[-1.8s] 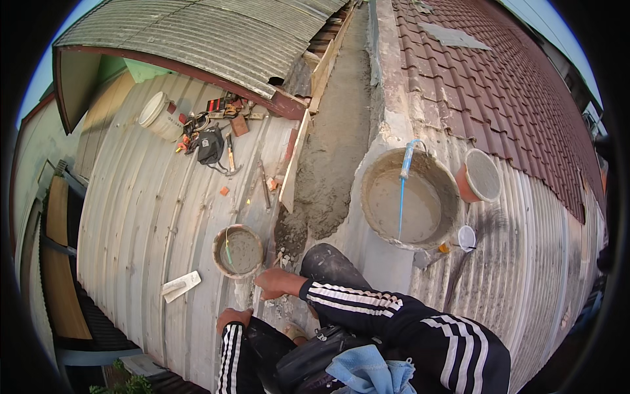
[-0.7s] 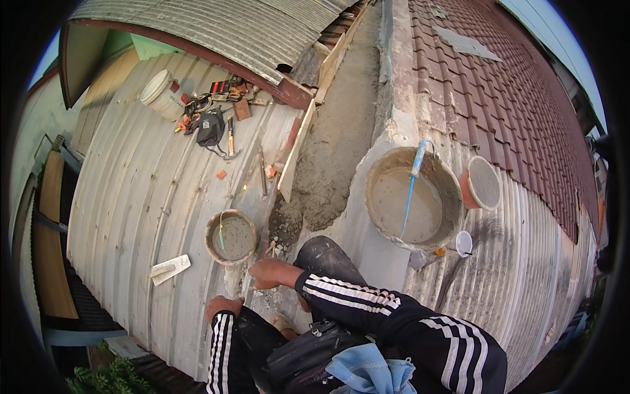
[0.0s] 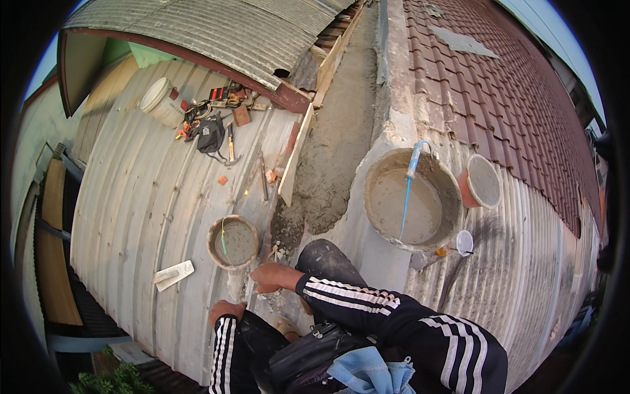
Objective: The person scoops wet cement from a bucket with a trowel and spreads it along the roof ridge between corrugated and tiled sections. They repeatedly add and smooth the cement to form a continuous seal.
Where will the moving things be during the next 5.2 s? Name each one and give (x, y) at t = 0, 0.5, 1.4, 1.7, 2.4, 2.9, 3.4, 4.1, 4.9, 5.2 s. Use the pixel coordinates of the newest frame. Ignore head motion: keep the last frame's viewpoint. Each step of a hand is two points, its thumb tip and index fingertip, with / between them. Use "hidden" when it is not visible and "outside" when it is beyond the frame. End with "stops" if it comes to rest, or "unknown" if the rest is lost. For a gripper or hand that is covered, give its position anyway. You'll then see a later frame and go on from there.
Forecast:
left hand: (245, 305)/(226, 309) (244, 305)/(225, 310) (245, 305)/(226, 311) (245, 305)/(226, 309) (245, 305)/(226, 309) (245, 304)/(226, 310) (244, 306)/(226, 310) (243, 306)/(226, 314) (298, 286)/(292, 282) (248, 276)/(249, 279)
right hand: (259, 292)/(261, 282) (259, 293)/(261, 283) (259, 291)/(261, 283) (260, 292)/(262, 282) (259, 292)/(262, 283) (259, 291)/(262, 282) (259, 290)/(261, 281) (341, 256)/(339, 246) (386, 277)/(404, 278) (384, 290)/(405, 282)

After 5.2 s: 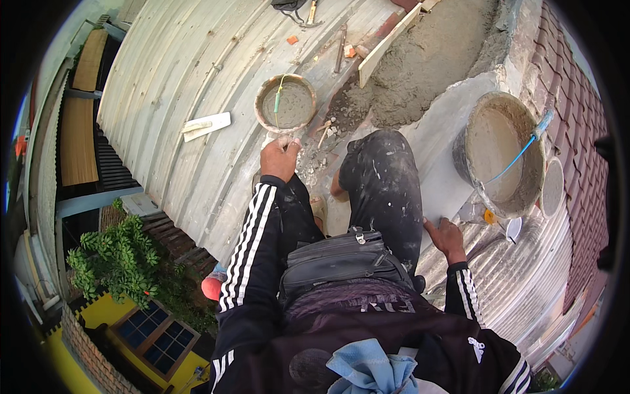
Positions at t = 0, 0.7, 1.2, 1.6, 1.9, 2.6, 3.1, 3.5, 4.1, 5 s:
small orange cement bucket with green handle grip: (285, 103) (285, 103) (285, 103) (286, 102) (292, 98) (434, 28) (540, 62) (513, 75) (527, 78) (534, 66)
left hand: (295, 143)/(295, 148) (202, 122)/(207, 125) (279, 109)/(267, 117) (277, 109)/(274, 114) (284, 98)/(277, 100) outside unknown
right hand: (425, 221)/(443, 225) (423, 225)/(440, 228) (422, 222)/(429, 240) (420, 219)/(424, 233) (410, 219)/(430, 243) (396, 210)/(425, 238) (391, 207)/(423, 237) (385, 222)/(407, 233) (407, 255)/(396, 237) (346, 178)/(350, 203)

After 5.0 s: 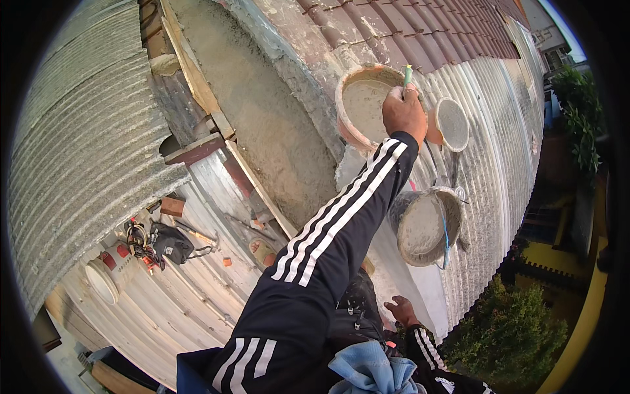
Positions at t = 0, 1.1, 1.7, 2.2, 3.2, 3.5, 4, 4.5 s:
left hand: (409, 85)/(415, 95) (234, 287)/(235, 290) (224, 252)/(224, 251) (234, 247)/(236, 247) (332, 249)/(330, 244) (299, 249)/(298, 244) (199, 269)/(198, 265) (164, 314)/(164, 310)
right hand: (384, 304)/(393, 299) (432, 275)/(436, 273) (433, 263)/(454, 250) (387, 215)/(400, 201) (385, 151)/(389, 155) (384, 151)/(388, 160) (384, 160)/(390, 167) (375, 156)/(391, 156)

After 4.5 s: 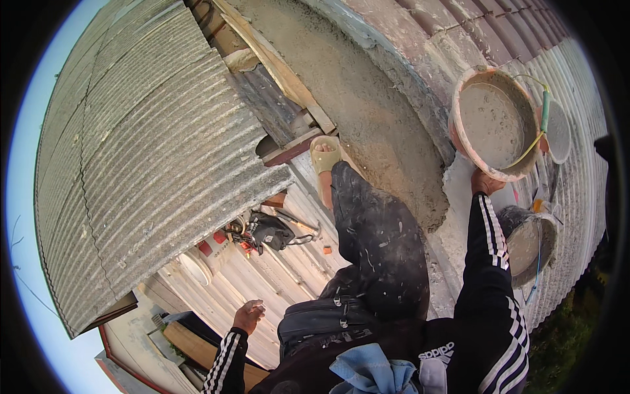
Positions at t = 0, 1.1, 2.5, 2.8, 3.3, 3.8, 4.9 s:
small orange cement bucket with green handle grip: (494, 124) (494, 124) (491, 137) (493, 140) outside outside outside
left hand: (261, 309)/(262, 303) outside (376, 4)/(374, 3) (382, 9)/(382, 8) outside outside outside
right hand: (482, 160)/(498, 161) (471, 217)/(485, 224) (540, 177)/(538, 176) (517, 146)/(511, 152) unknown

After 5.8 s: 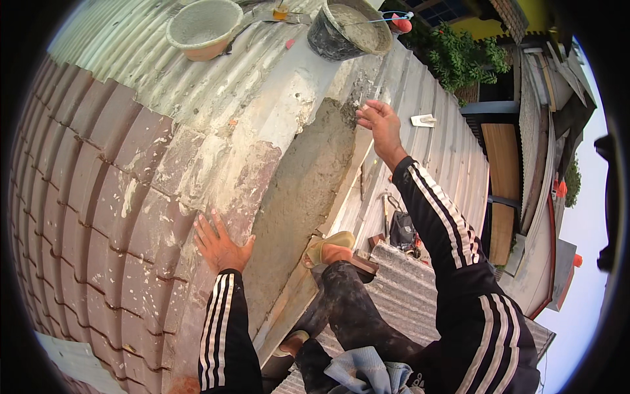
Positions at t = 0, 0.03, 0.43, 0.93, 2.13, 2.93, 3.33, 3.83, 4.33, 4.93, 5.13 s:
large black cement bucket with blue handle: (349, 29) (349, 29) (345, 29) (320, 55) (221, 258) (209, 377) (207, 358) (200, 353) stops
left hand: (251, 240)/(213, 210) (251, 240)/(213, 210) (250, 240)/(214, 211) (253, 238)/(216, 210) (222, 334)/(176, 334) (218, 335)/(173, 331) (260, 355)/(231, 360) (356, 389)/outside outside outside outside
right hand: (345, 132)/(346, 127) (368, 93)/(369, 92) (395, 6)/(380, 6) (376, 13)/(369, 23) (188, 237)/(210, 247) outside (185, 388)/(185, 377) outside outside outside outside

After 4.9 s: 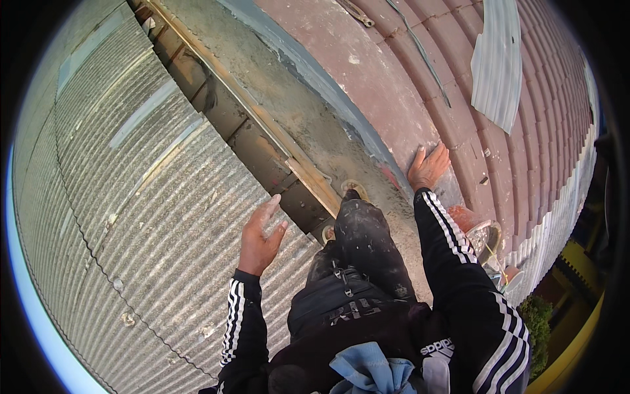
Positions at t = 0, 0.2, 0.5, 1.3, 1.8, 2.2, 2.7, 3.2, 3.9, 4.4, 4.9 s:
small orange cement bucket with green handle grip: (477, 237) (477, 237) (477, 237) (477, 237) (477, 237) (477, 244) (474, 179) (458, 142) outside (127, 10) (204, 54)
left hand: (283, 222)/(276, 197) (269, 171)/(265, 146) (356, 47)/(364, 24) (352, 57)/(365, 37) (350, 55)/(364, 36) (350, 55)/(363, 35) (395, 64)/(403, 54) (451, 127)/(453, 125) outside (130, 63)/(132, 68) (204, 96)/(208, 99)
right hand: (421, 148)/(442, 142) (420, 152)/(442, 144) (417, 159)/(441, 148) (456, 203)/(464, 218) (447, 252)/(441, 249) (450, 245)/(449, 240) (410, 185)/(408, 181) (425, 234)/(415, 218) (505, 61)/(477, 52) outside (229, 45)/(243, 49)

